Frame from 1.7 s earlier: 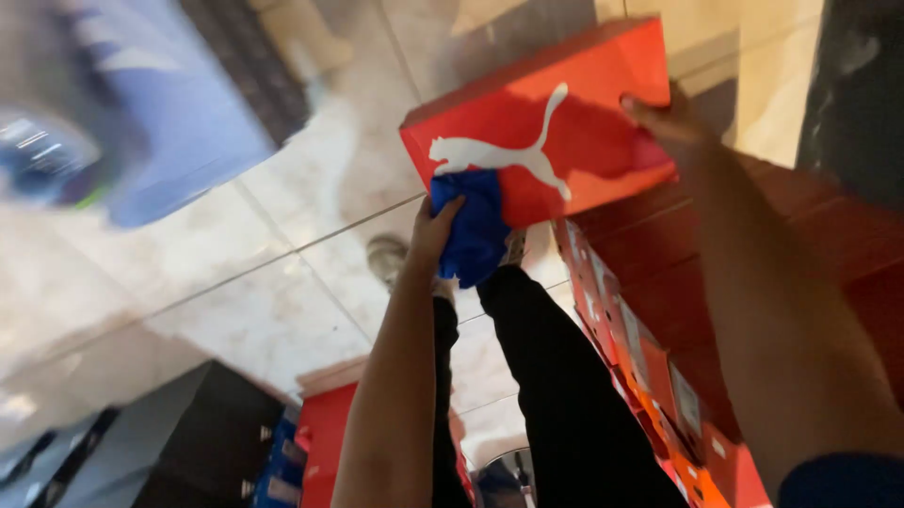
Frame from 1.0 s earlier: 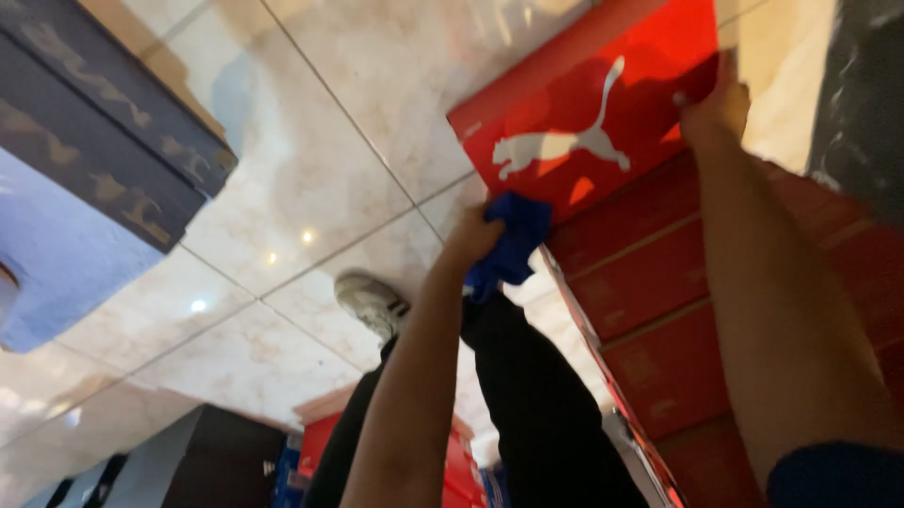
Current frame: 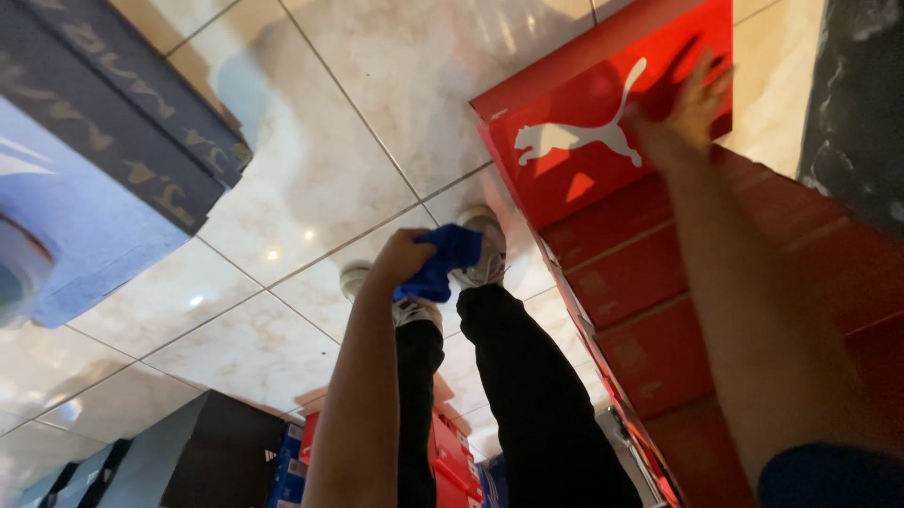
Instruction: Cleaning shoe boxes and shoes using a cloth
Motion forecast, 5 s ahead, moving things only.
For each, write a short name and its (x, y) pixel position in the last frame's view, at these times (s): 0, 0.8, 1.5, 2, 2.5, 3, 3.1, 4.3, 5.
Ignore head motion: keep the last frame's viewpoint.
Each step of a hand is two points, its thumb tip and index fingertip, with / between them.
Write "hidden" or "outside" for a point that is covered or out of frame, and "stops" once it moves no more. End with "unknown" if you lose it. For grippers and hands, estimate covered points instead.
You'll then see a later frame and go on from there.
blue cloth: (444, 258) (432, 297) outside outside outside outside outside (395, 469) outside
red Puma shoe box: (445, 473) (445, 473) (445, 473) (445, 473) (370, 394) (338, 381) (338, 379) (325, 366) (321, 377)
left hand: (428, 250)/(437, 240) (411, 325)/(399, 282) outside outside outside outside outside (429, 507)/(443, 491) outside/(440, 502)
right hand: (636, 116)/(706, 53) (465, 281)/(450, 254) outside outside outside outside outside (409, 475)/(398, 461) outside

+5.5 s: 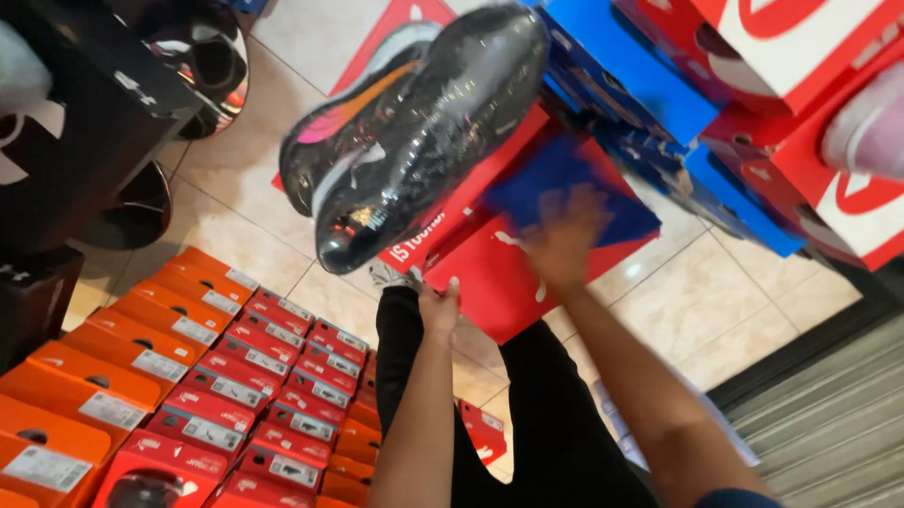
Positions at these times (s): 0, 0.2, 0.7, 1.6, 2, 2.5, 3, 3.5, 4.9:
blue cloth: (565, 195) (513, 287) (487, 287) (586, 255) (538, 303) (455, 317) (593, 327) (541, 162) (564, 223)
red Puma shoe box: (537, 243) (547, 233) (542, 232) (534, 227) (532, 229) (532, 230) (531, 240) (513, 262) (520, 265)
left hand: (462, 278)/(449, 278) (447, 287)/(439, 278) (451, 292)/(419, 279) (499, 240)/(457, 208) (497, 241)/(450, 212) (498, 243)/(452, 210) (498, 252)/(456, 215) (483, 272)/(443, 238) (455, 246)/(457, 230)
right hand: (526, 232)/(547, 197) (488, 322)/(485, 292) (467, 314)/(467, 277) (568, 254)/(555, 254) (520, 296)/(516, 298) (471, 319)/(466, 294) (566, 320)/(589, 323) (528, 171)/(536, 168) (522, 238)/(571, 208)

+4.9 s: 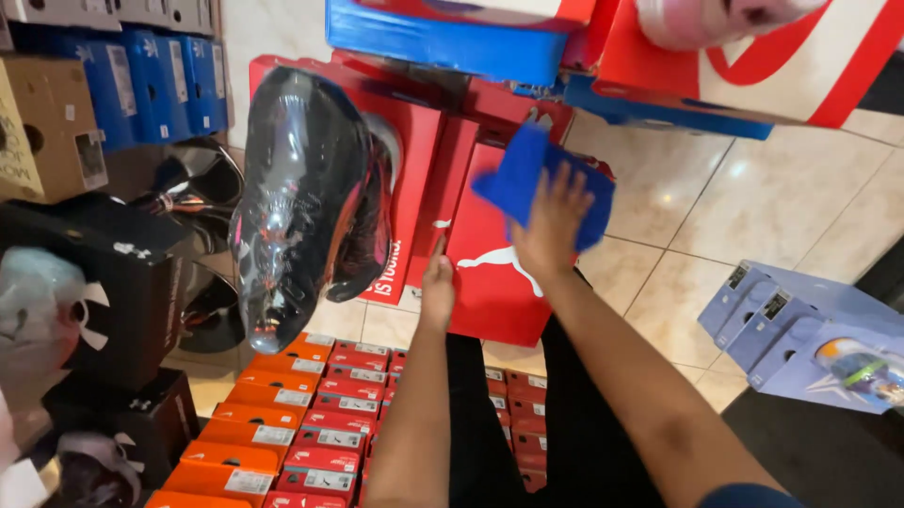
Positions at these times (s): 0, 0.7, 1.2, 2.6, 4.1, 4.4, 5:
blue cloth: (544, 186) (493, 279) (550, 214) (611, 173) (598, 385) (628, 395) (665, 262)
red Puma shoe box: (517, 247) (528, 237) (520, 243) (512, 244) (527, 264) (566, 272) (564, 276)
left hand: (445, 256)/(445, 238) (460, 266)/(446, 241) (446, 257)/(446, 238) (457, 254)/(448, 229) (554, 422)/(557, 364) (608, 380)/(608, 370) (677, 285)/(698, 238)
right hand: (510, 219)/(542, 170) (458, 305)/(476, 277) (518, 238)/(564, 209) (582, 191)/(589, 190) (616, 441)/(602, 363) (733, 381)/(707, 348) (668, 370)/(677, 320)

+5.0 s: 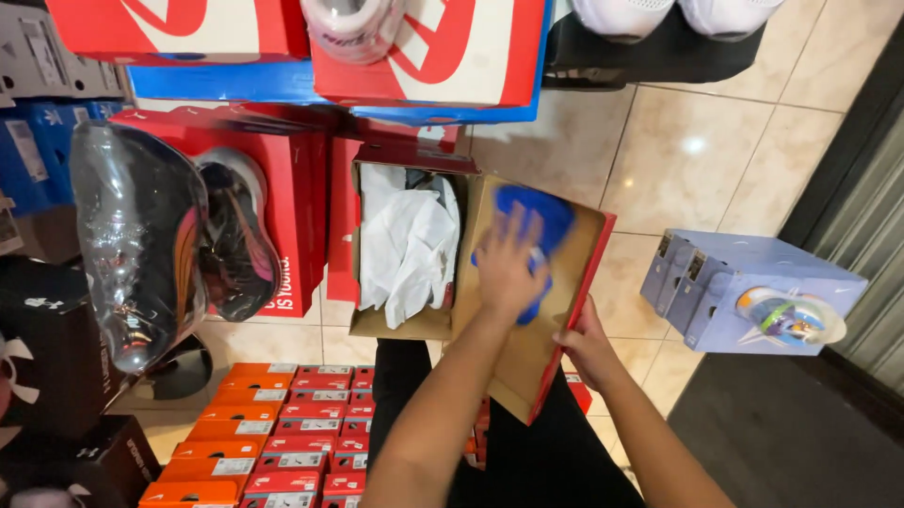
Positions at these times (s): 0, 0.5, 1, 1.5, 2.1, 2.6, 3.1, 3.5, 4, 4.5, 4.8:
blue cloth: (525, 240) (549, 274) (537, 243) (495, 231) (536, 272) (517, 240) (479, 281) (490, 358) (350, 405) (361, 320) (383, 210)
red Puma shoe box: (459, 268) (460, 261) (457, 258) (451, 262) (447, 267) (449, 257) (457, 263) (434, 267) (355, 271) (375, 248) (395, 244)
left hand: (544, 259)/(543, 215) (562, 295)/(575, 270) (544, 251)/(562, 224) (511, 234)/(511, 205) (551, 275)/(563, 255) (528, 239)/(534, 209) (486, 280)/(480, 248) (486, 350)/(495, 331) (329, 360)/(336, 362) (367, 285)/(365, 254) (383, 186)/(385, 163)
right hand: (560, 339)/(567, 292) (555, 346)/(565, 292) (565, 336)/(566, 277) (565, 343)/(562, 282) (569, 340)/(564, 283) (563, 340)/(558, 282) (572, 340)/(569, 281) (538, 337)/(548, 281) (327, 285)/(381, 228) (421, 288)/(469, 268) (421, 303)/(457, 311)

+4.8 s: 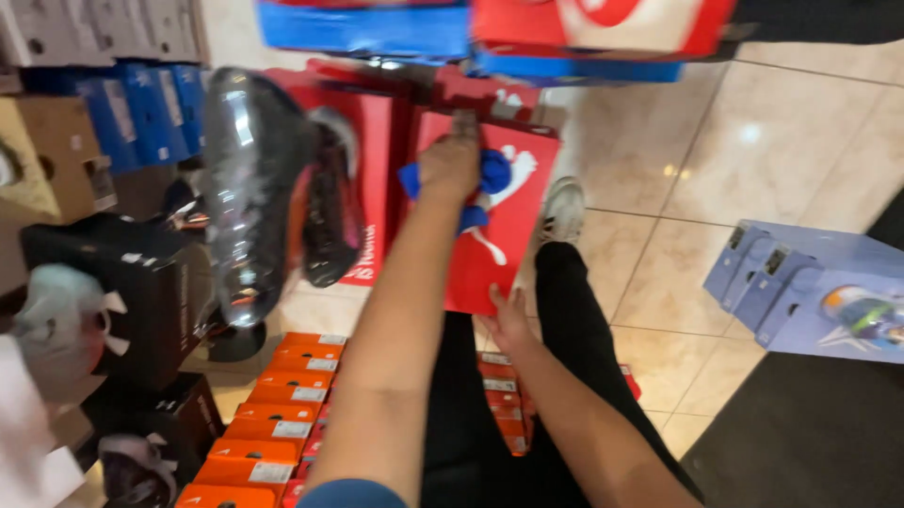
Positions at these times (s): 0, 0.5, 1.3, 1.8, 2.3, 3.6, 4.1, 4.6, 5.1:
blue cloth: (463, 181) (461, 221) (589, 336) (606, 428) (587, 433) (626, 398) (553, 343) (533, 256) (512, 180)
red Puma shoe box: (480, 214) (517, 235) (648, 373) (645, 455) (605, 449) (610, 450) (610, 450) hidden hidden
left hand: (467, 155)/(469, 132) (475, 199)/(454, 158) (617, 329)/(606, 307) (626, 420)/(619, 401) (613, 417)/(602, 403) (649, 372)/(636, 374) (559, 330)/(553, 322) (460, 295)/(456, 290) (490, 288)/(492, 286)
right hand: (492, 279)/(523, 290) (555, 287)/(558, 285) (676, 417)/(657, 418) (655, 494)/(634, 488) (590, 472)/(593, 479) (674, 399)/(692, 400) (555, 304)/(548, 280) (522, 247)/(533, 221) (501, 186)/(509, 138)

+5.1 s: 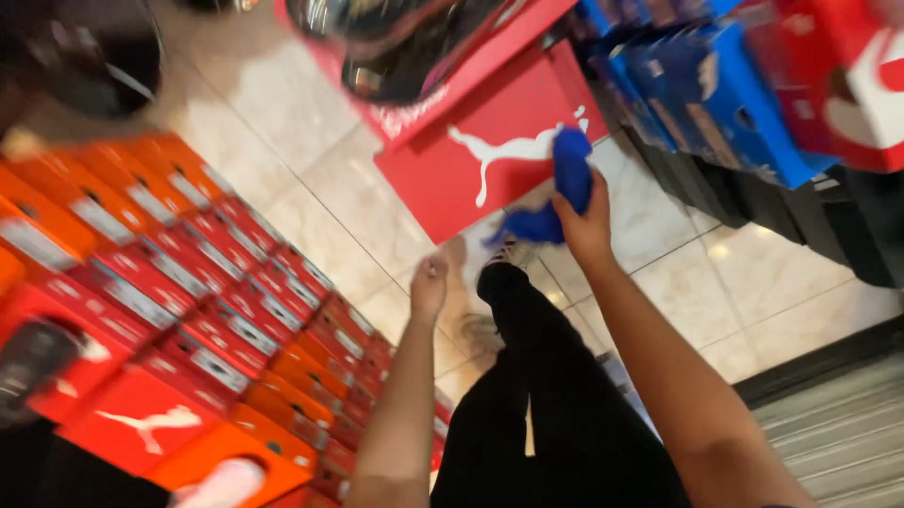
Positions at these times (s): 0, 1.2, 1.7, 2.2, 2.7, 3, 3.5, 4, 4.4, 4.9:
blue cloth: (559, 190) (449, 187) (458, 176) (558, 106) (550, 141) (490, 218) (476, 170) (507, 194) (533, 166) (556, 127)
red Puma shoe box: (487, 155) (519, 159) (527, 175) (521, 181) (511, 178) (513, 174) (511, 180) (509, 182) (511, 181) (504, 187)
left hand: (442, 261)/(440, 261) (440, 207)/(416, 196) (454, 210)/(420, 194) (449, 213)/(421, 201) (448, 206)/(421, 191) (441, 210)/(412, 195) (438, 215)/(411, 200) (437, 213)/(410, 197) (438, 213)/(410, 195) (438, 219)/(409, 204)
right hand: (550, 187)/(585, 159) (410, 175)/(410, 151) (414, 159)/(430, 130) (525, 76)/(544, 55) (536, 146)/(531, 109) (487, 239)/(467, 220) (432, 140)/(444, 125) (490, 200)/(483, 172) (510, 168)/(507, 137) (538, 100)/(557, 86)

